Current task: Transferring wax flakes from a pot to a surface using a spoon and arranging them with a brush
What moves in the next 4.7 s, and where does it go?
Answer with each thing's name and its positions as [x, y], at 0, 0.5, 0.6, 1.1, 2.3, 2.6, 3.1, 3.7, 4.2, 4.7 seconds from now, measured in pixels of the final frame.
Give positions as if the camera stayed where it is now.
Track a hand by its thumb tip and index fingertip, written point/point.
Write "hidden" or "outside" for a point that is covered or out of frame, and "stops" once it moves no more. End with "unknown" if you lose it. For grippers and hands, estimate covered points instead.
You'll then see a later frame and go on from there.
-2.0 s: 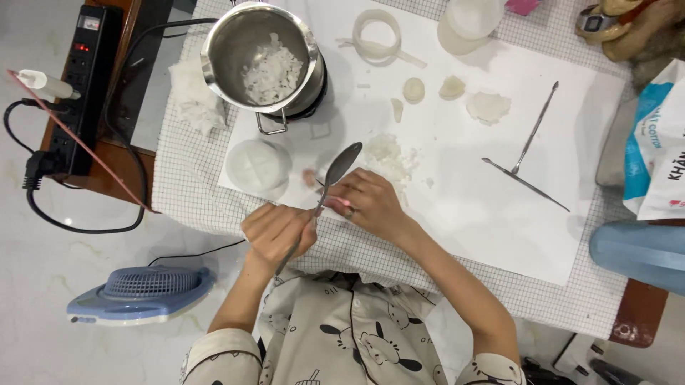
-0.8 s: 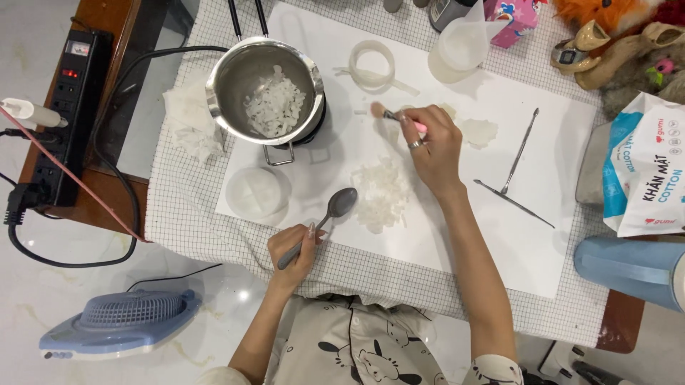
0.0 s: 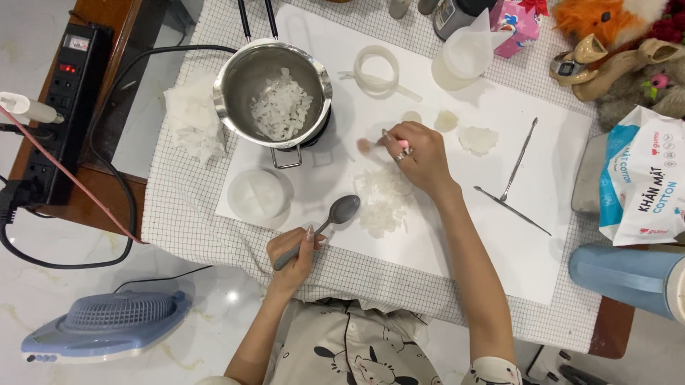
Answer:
metal spoon: [322, 228] [323, 227] [323, 226] [324, 224] [314, 226] [316, 228] [322, 230] [324, 236] [347, 229] [351, 226]
pink-handled brush: [386, 143] [379, 147] [375, 151] [408, 161] [401, 223] [391, 214] [438, 247] [438, 220] [419, 222] [444, 178]
pile of white wax flakes: [383, 201] [383, 201] [383, 201] [385, 199] [397, 191] [393, 187] [390, 191] stops
left hand: [309, 230]/[324, 246] [310, 228]/[326, 241] [310, 228]/[326, 240] [308, 223]/[326, 238] [298, 238]/[318, 240] [303, 237]/[321, 239] [310, 234]/[327, 243] [313, 239]/[328, 249] [337, 224]/[347, 244] [344, 220]/[358, 233]
right hand: [384, 131]/[385, 142] [379, 141]/[381, 155] [375, 144]/[376, 155] [405, 155]/[409, 167] [399, 225]/[395, 224] [389, 220]/[385, 217] [433, 238]/[430, 243] [441, 217]/[437, 220] [412, 217]/[413, 223] [444, 181]/[441, 178]

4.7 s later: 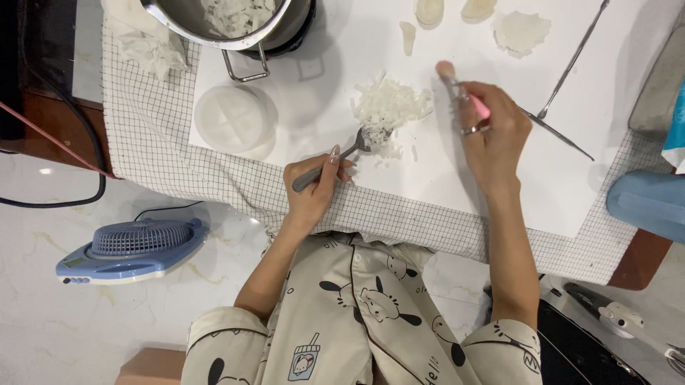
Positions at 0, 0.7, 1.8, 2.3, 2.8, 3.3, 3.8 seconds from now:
metal spoon: [342, 156] [341, 157] [215, 80] [182, 50] [182, 57] [339, 154] [324, 141]
pink-handled brush: [462, 91] [429, 147] [499, 125] [491, 128] [490, 126] [453, 92] [472, 113]
left hand: [333, 150]/[351, 165] [325, 150]/[349, 164] [184, 106]/[246, 84] [192, 63]/[182, 44] [207, 74]/[179, 43] [324, 188]/[330, 170] [310, 166]/[323, 159]
right hand: [462, 95]/[459, 91] [421, 141]/[425, 151] [533, 115]/[506, 134] [520, 120]/[496, 138] [517, 116]/[494, 135] [456, 110]/[452, 91] [483, 113]/[476, 105]

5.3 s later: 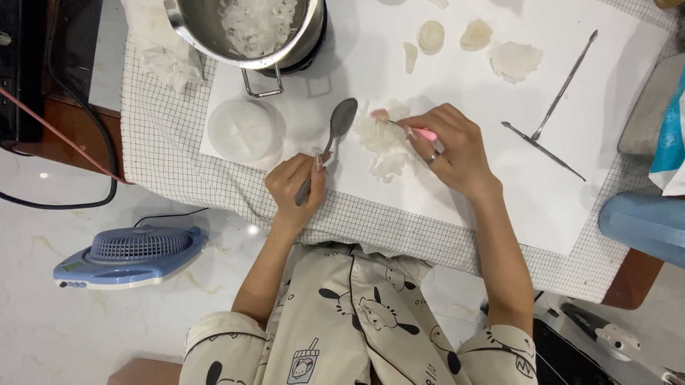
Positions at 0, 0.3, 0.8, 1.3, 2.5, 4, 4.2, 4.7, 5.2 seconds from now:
metal spoon: [326, 149] [331, 154] [330, 157] [330, 156] [332, 148] [209, 70] [210, 63] [221, 70] [199, 65]
pink-handled brush: [405, 125] [469, 132] [410, 152] [412, 147] [483, 139] [476, 134] [475, 134] [481, 115] [300, 20]
left hand: [316, 160]/[324, 173] [319, 164]/[322, 186] [314, 159]/[315, 195] [317, 153]/[321, 190] [310, 149]/[328, 180] [214, 80]/[208, 103] [206, 76]/[194, 110] [238, 81]/[208, 93] [217, 92]/[190, 94]
right hand: [411, 128]/[403, 123] [461, 128]/[462, 133] [412, 151]/[412, 149] [418, 148]/[415, 144] [513, 126]/[485, 141] [505, 117]/[483, 135] [504, 117]/[482, 134] [507, 119]/[485, 119] [311, 48]/[302, 25]

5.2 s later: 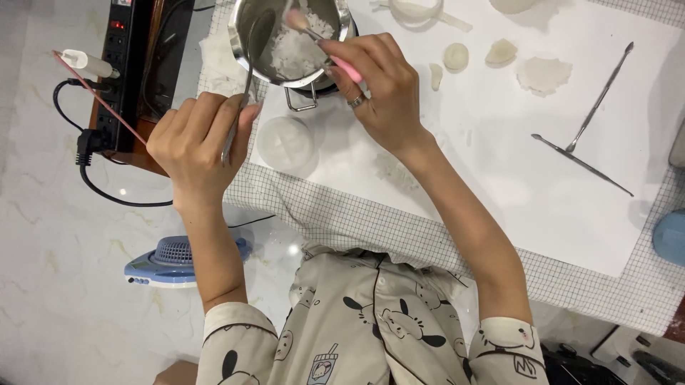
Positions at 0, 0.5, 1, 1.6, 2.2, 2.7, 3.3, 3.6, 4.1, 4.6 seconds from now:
metal spoon: [247, 83] [239, 129] [353, 165] [343, 164] [345, 182] [355, 183] [362, 176] [360, 177] [363, 178] [366, 177]
pink-handled brush: [324, 46] [392, 56] [421, 131] [399, 110] [476, 134] [430, 152] [453, 156] [461, 184] [408, 162] [485, 139]
pile of white wax flakes: [394, 171] [394, 171] [397, 152] [399, 150] [399, 150] [402, 156] [400, 157] [401, 156] [400, 147] [400, 159]
left hand: [259, 103]/[239, 106] [236, 179]/[234, 158] [350, 178]/[346, 182] [338, 174]/[340, 180] [333, 194]/[333, 206] [345, 188]/[356, 209] [351, 181]/[359, 204] [348, 181]/[352, 208] [352, 182]/[361, 203] [355, 182]/[361, 203]
right hand: [333, 67]/[326, 50] [405, 59]/[395, 53] [423, 121]/[424, 125] [404, 117]/[401, 114] [467, 134]/[473, 139] [432, 146]/[435, 151] [451, 155]/[453, 156] [457, 173]/[465, 187] [404, 153]/[409, 159] [478, 131]/[477, 144]

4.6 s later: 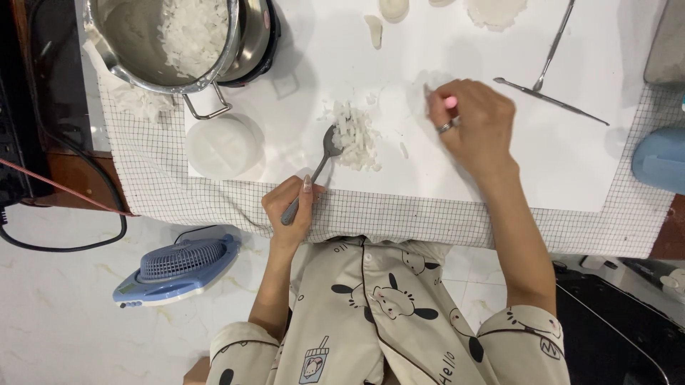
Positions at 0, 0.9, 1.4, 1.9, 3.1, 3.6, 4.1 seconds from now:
metal spoon: [319, 169] [317, 168] [314, 173] [312, 174] [310, 171] [312, 172] [301, 172]
pink-handled brush: [441, 99] [466, 109] [453, 147] [413, 153] [368, 173] [376, 152] [442, 129]
left hand: [306, 179]/[321, 198] [305, 178]/[319, 199] [306, 180]/[319, 199] [303, 180]/[313, 204] [298, 177]/[315, 199] [301, 178]/[315, 200] [284, 176]/[312, 190]
right hand: [432, 91]/[434, 106] [460, 97]/[461, 110] [443, 127]/[450, 147] [409, 143]/[414, 155] [361, 167]/[363, 170] [364, 140]/[369, 148] [469, 102]/[452, 132]

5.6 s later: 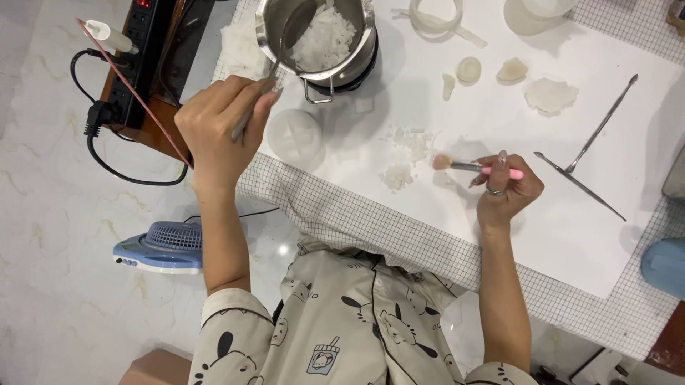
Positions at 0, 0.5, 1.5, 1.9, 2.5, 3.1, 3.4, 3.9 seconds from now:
metal spoon: [274, 68] [355, 158] [331, 154] [335, 158] [341, 161] [365, 156] [381, 145] [381, 148]
pink-handled brush: [478, 168] [433, 165] [436, 139] [442, 130] [474, 121] [486, 148] [561, 165] [510, 184]
pile of white wax flakes: [407, 156] [413, 164] [422, 151] [424, 151] [435, 149] stops
left hand: [278, 91]/[271, 91] [334, 171]/[354, 176] [312, 164]/[336, 170] [318, 164]/[340, 171] [327, 162]/[346, 174] [356, 160]/[366, 169] [368, 155]/[378, 158] [369, 158]/[377, 159]
right hand: [500, 155]/[480, 165] [440, 162]/[433, 167] [439, 125]/[437, 137] [446, 116]/[444, 129] [479, 121]/[474, 119] [495, 151]/[491, 145] [567, 169]/[557, 163] [532, 183]/[523, 181]

